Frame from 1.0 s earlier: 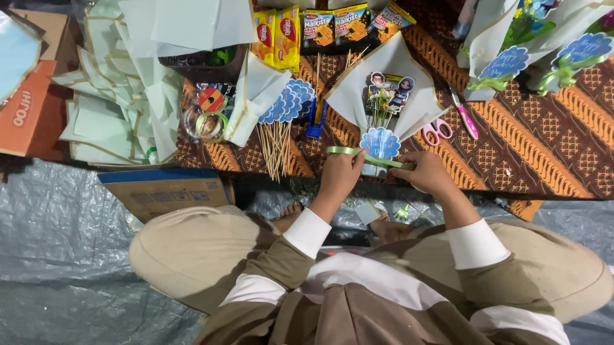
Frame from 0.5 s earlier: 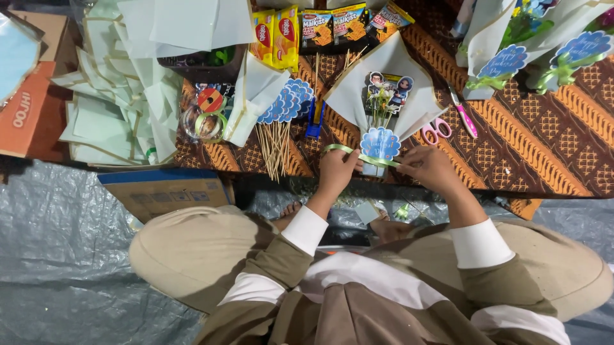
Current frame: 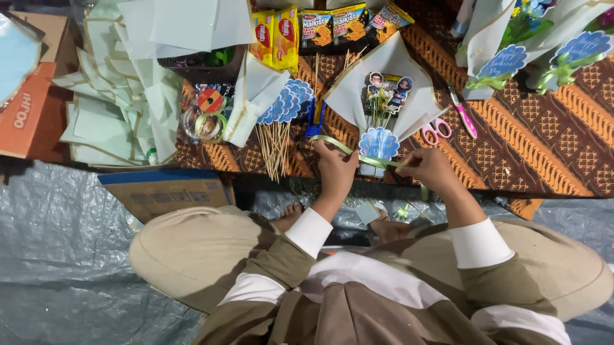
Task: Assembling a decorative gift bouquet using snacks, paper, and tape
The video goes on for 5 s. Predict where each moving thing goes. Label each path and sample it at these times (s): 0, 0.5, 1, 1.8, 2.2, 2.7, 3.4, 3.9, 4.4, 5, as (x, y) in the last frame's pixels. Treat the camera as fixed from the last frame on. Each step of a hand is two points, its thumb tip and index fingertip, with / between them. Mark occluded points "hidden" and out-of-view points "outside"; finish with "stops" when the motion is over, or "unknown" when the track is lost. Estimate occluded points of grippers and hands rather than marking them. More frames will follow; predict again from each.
light green satin ribbon: (373, 161) (373, 161) (372, 164) (374, 167) (378, 165) (379, 166) (383, 171) (385, 174) (385, 175) (385, 180)
left hand: (354, 152)/(330, 141) (356, 153)/(358, 150) (361, 162)/(353, 156) (351, 173)/(350, 178) (364, 165)/(360, 169) (369, 163)/(366, 170) (375, 175)/(374, 174) (375, 183)/(372, 180) (379, 191)/(375, 188) (382, 179)/(382, 179)
right hand: (401, 175)/(403, 172) (398, 165)/(397, 166) (397, 166)/(397, 168) (395, 169)/(396, 169) (393, 168)/(392, 167) (393, 166)/(394, 166) (391, 173)/(389, 177) (391, 170)/(389, 168) stops

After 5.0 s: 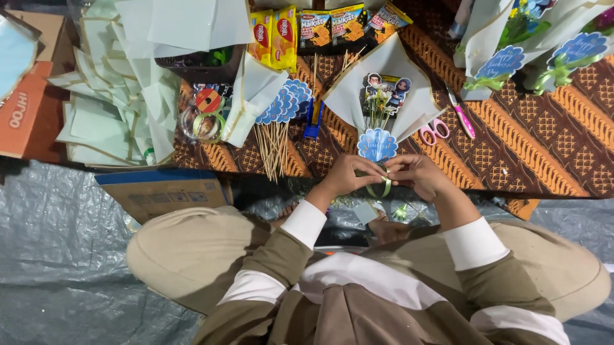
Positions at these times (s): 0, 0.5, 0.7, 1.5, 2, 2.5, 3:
light green satin ribbon: (385, 180) (383, 178) (383, 175) (377, 164) stops
left hand: (382, 179)/(382, 179) (387, 180)/(385, 176) (387, 176)/(383, 171) (378, 160)/(372, 159) (375, 158)/(372, 159) stops
right hand: (391, 177)/(388, 165) (388, 174)/(384, 160) (388, 171)/(385, 158) (382, 160)/(384, 152) (383, 161)/(385, 162) (387, 168)/(382, 162) (387, 162)/(383, 155)

